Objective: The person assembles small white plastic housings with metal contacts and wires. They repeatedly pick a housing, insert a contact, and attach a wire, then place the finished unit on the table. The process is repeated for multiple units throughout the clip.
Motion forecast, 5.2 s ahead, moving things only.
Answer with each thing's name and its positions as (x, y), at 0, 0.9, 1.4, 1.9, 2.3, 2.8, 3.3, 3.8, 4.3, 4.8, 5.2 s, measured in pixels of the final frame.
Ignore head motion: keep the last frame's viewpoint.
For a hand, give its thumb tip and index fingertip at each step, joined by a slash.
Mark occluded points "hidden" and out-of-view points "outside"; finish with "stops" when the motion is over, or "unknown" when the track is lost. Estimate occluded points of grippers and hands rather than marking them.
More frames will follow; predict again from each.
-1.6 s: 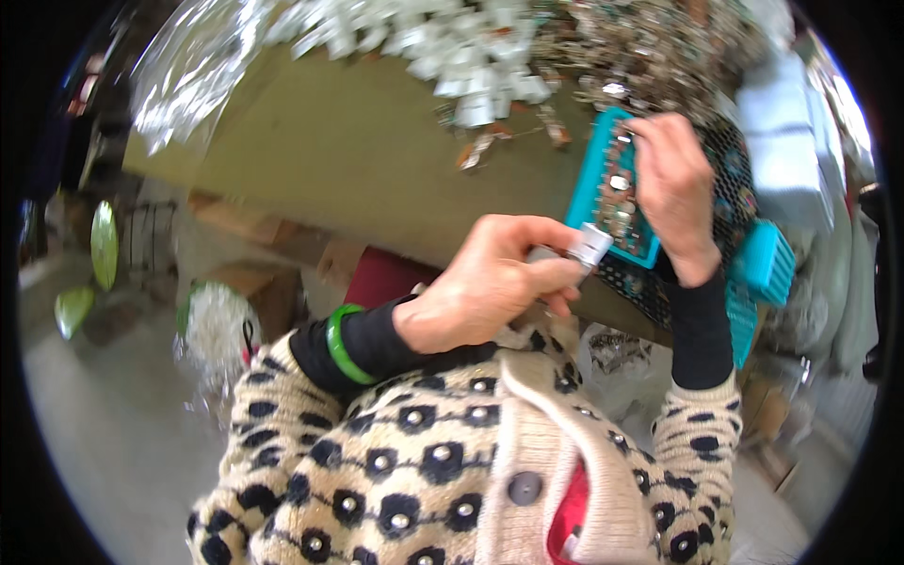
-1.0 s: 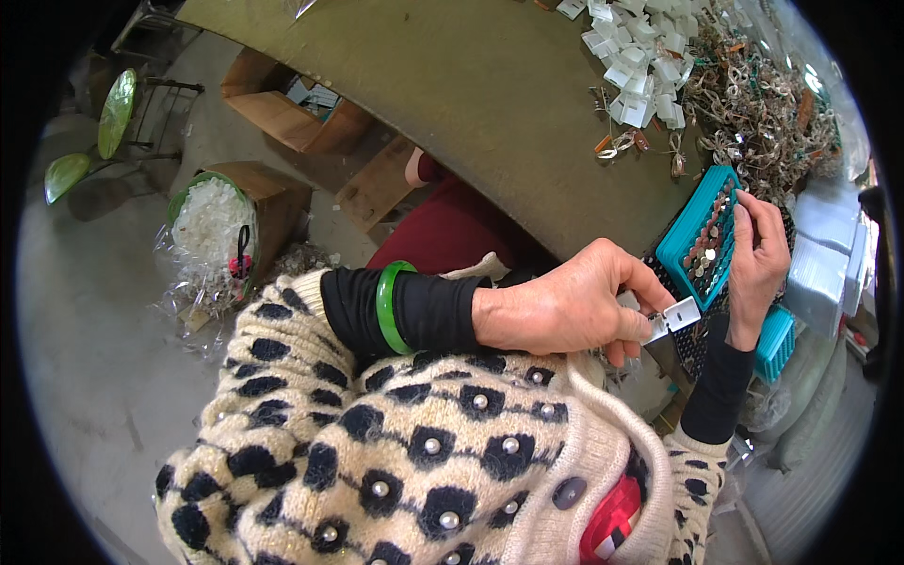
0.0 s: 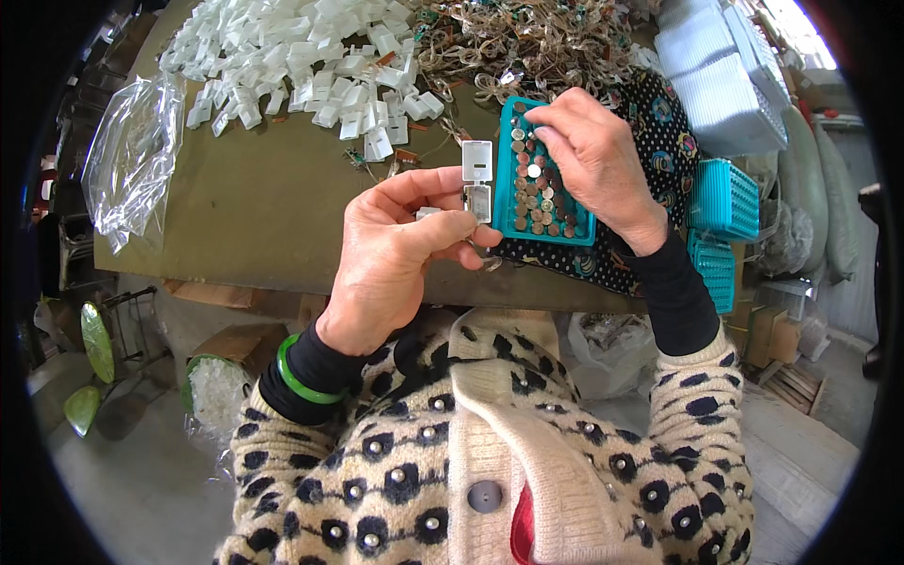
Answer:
white hinged plastic housing with wire: (477, 182) (488, 178) (475, 182) (466, 181) (470, 180) (484, 191) (452, 188) (435, 189) (464, 197) stops
small closed white plastic housing: (428, 213) (446, 217) (433, 217) (433, 225) (438, 222) (429, 230) (419, 238) (409, 246) (421, 236) stops
left hand: (466, 212)/(470, 176) (489, 212)/(484, 183) (474, 207)/(471, 190) (447, 196)/(458, 180) (454, 196)/(462, 180) (475, 201)/(485, 191) (437, 198)/(451, 188) (418, 202)/(435, 185) (454, 228)/(462, 197) stops
right hand: (543, 128)/(536, 118) (508, 220)/(502, 191) (509, 201)/(501, 174) (538, 128)/(534, 116) (532, 125)/(532, 120) (543, 182)/(541, 170) (520, 213)/(521, 203) (499, 219)/(490, 208) (481, 223)/(477, 207) (490, 214)/(480, 209) (488, 215)/(479, 208)

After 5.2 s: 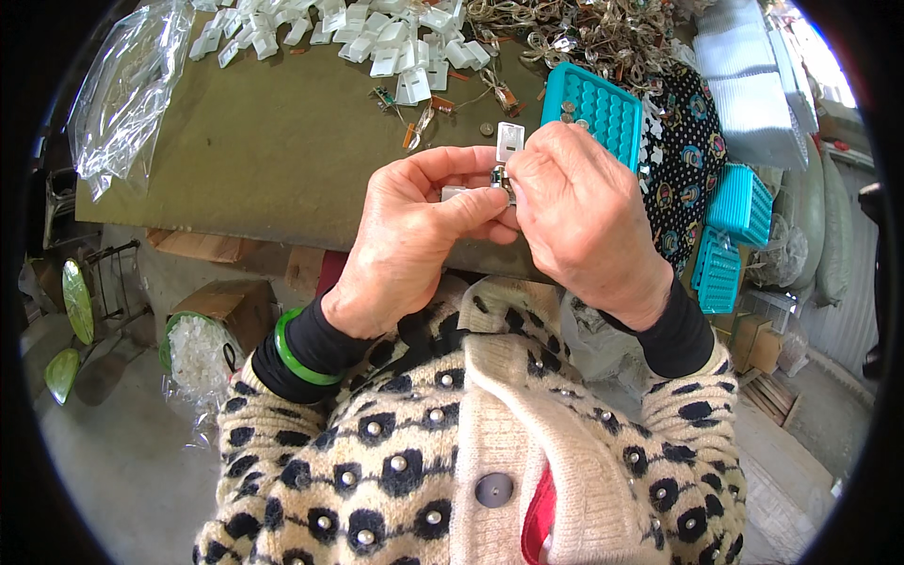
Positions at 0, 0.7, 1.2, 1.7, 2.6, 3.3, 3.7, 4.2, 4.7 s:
white hinged plastic housing with wire: (507, 157) (486, 155) (505, 144) (494, 154) (505, 159) (498, 175) (462, 137) (472, 128) (493, 142)
small closed white plastic housing: (452, 194) (450, 211) (462, 213) (456, 203) (442, 184) (441, 197) (411, 177) (446, 194) (453, 200)
left hand: (497, 191)/(504, 159) (481, 167)/(488, 154) (478, 170)/(500, 137) (469, 184)/(488, 155) (480, 192)/(484, 154) (474, 200)/(486, 170) (442, 163)/(455, 137) (449, 152)/(464, 130) (463, 152)/(482, 138)
right hand: (529, 179)/(525, 169) (547, 173)/(545, 162) (541, 164)/(542, 144) (512, 174)/(526, 159) (516, 183)/(524, 165) (510, 185)/(517, 168) (472, 141)/(483, 139) (474, 127)/(485, 99) (512, 124)/(513, 102)

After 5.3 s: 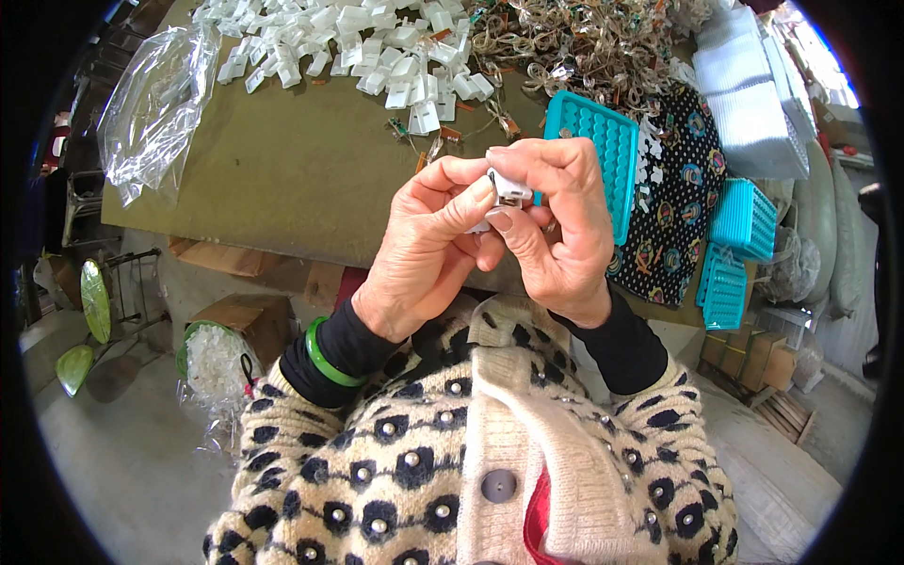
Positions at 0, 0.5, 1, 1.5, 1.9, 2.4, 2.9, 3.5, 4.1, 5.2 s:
white hinged plastic housing with wire: (508, 191) (502, 207) (480, 200) (524, 225) (535, 235) (523, 228) (495, 228) (422, 194) (400, 191) (429, 202)
small closed white plastic housing: (479, 226) (479, 244) (454, 200) (485, 220) (487, 226) (473, 222) (447, 222) (394, 224) (380, 217) (404, 207)
coiled wire with small green circuit board: (427, 151) (427, 151) (427, 151) (427, 151) (427, 151) (427, 151) (427, 151) (430, 150) hidden (512, 247)
small white plastic tab: hidden hidden (648, 198) (643, 205) (561, 232) (542, 225) hidden hidden hidden hidden
left hand: (481, 183)/(491, 171) (480, 192)/(477, 212) (468, 207)/(470, 170) (505, 220)/(522, 192) (514, 226)/(528, 201) (500, 216)/(516, 195) (477, 212)/(496, 195) (388, 180)/(423, 164) (376, 173)/(405, 156) (472, 212)/(473, 164)
right hand: (493, 208)/(495, 167) (471, 214)/(488, 178) (653, 204)/(655, 196) (650, 205)/(653, 204) (566, 232)/(581, 229) (543, 226)/(557, 221) (517, 219)/(518, 219) (443, 145)/(446, 138) (416, 125)/(435, 124) (491, 179)/(478, 173)

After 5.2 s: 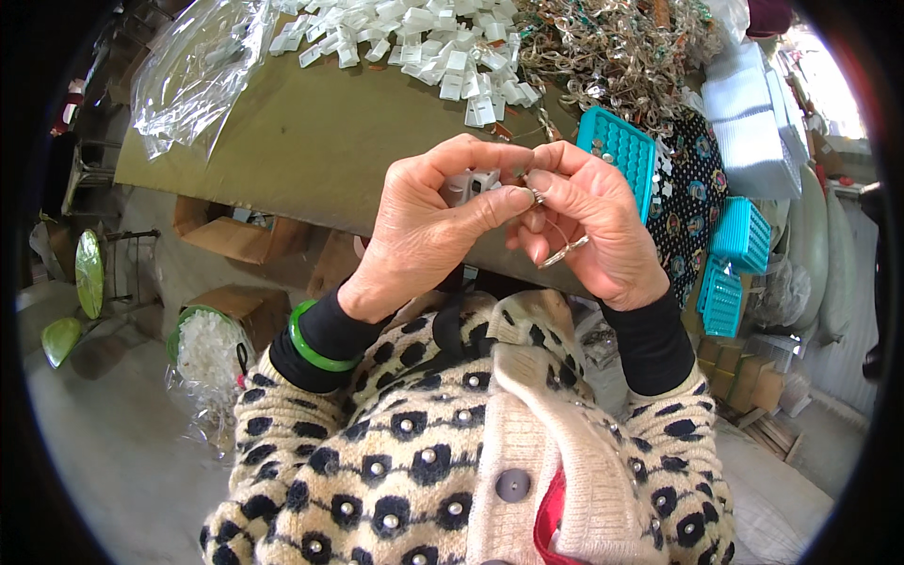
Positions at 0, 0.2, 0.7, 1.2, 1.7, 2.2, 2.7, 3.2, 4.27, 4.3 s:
white hinged plastic housing with wire: (482, 184) (477, 194) (495, 230) (477, 262) (195, 82) hidden hidden hidden hidden hidden
white hinged plastic housing: hidden hidden hidden hidden hidden hidden hidden (480, 90) (500, 152) (501, 152)
coiled wire with small green circuit board: (551, 233) (546, 223) (527, 220) (528, 260) (521, 221) (524, 219) (532, 219) (521, 160) (518, 172) (518, 172)
left hand: (522, 195)/(525, 155) (522, 195)/(517, 178) (511, 187)/(514, 202) (502, 232)/(495, 247) (180, 37)/(195, 39) (437, 95)/(437, 85) (464, 90)/(471, 82) (473, 93)/(477, 83) (491, 189)/(486, 149) (492, 190)/(487, 149)
right hand: (542, 168)/(525, 164) (539, 179)/(529, 173) (534, 221)/(545, 207) (546, 233)/(548, 236) (533, 233)/(539, 225) (541, 225)/(540, 217) (550, 225)/(551, 218) (540, 168)/(538, 155) (534, 176)/(531, 179) (533, 177)/(531, 180)

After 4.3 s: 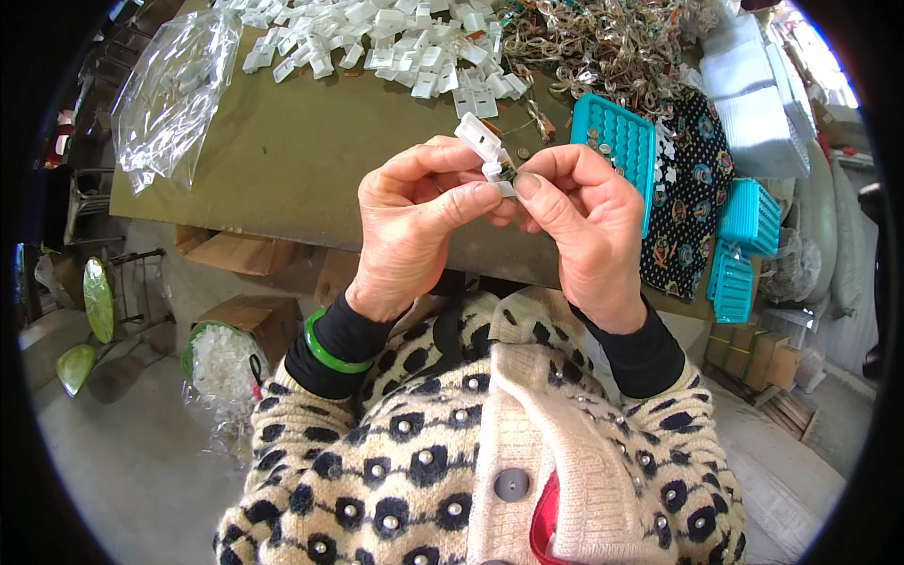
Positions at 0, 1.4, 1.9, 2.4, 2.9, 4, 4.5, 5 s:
white hinged plastic housing: (489, 155) (496, 156) (515, 189) (528, 197) (540, 162) (517, 206) (479, 168) (504, 155)
coiled wire with small green circuit board: (510, 174) (527, 222) (500, 265) (523, 246) (528, 242) (504, 280) (483, 251) (506, 244)
left hand: (483, 196)/(473, 154) (496, 176)/(486, 128) (510, 202)/(517, 186) (520, 217)/(520, 198) (534, 190)/(537, 153) (514, 225)/(507, 206) (467, 183)/(474, 168) (481, 175)/(495, 147)
right hand: (525, 181)/(523, 183) (529, 209)/(539, 192) (585, 135)/(599, 140) (600, 146)/(603, 142) (591, 146)/(599, 144) (554, 210)/(554, 199) (533, 156)/(534, 156) (537, 167)/(543, 154)

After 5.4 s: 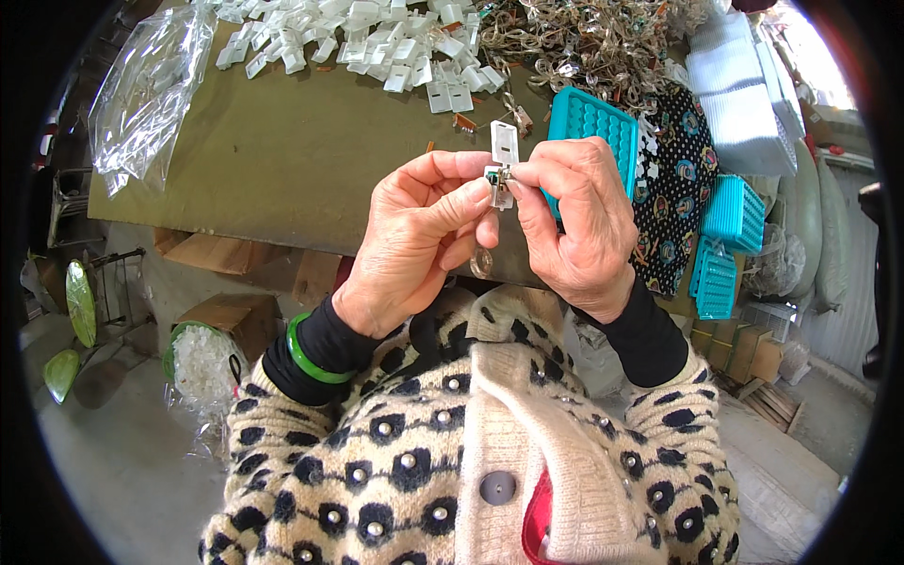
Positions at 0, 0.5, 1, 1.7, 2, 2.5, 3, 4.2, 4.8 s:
white hinged plastic housing: (503, 162) (530, 186) (517, 191) (499, 208) (504, 216) (489, 208) (500, 191) (511, 219) (498, 219)
coiled wire with small green circuit board: (483, 258) (490, 273) (498, 270) (516, 283) (474, 273) (516, 257) hidden hidden hidden
small white plastic tab: hidden hidden hidden hidden hidden hidden (632, 176) (528, 219) hidden
left hand: (479, 183)/(490, 163) (505, 211)/(509, 182) (492, 205)/(490, 190) (484, 219)/(476, 187) (476, 205)/(479, 197) (468, 213)/(464, 184) (501, 200)/(507, 163) (492, 202)/(517, 191) (487, 204)/(502, 197)
right hand: (519, 177)/(526, 164) (531, 214)/(549, 192) (531, 187)/(519, 145) (508, 190)/(513, 182) (484, 223)/(494, 186) (532, 245)/(540, 210) (633, 187)/(638, 179) (537, 222)/(535, 208) (523, 216)/(523, 212)

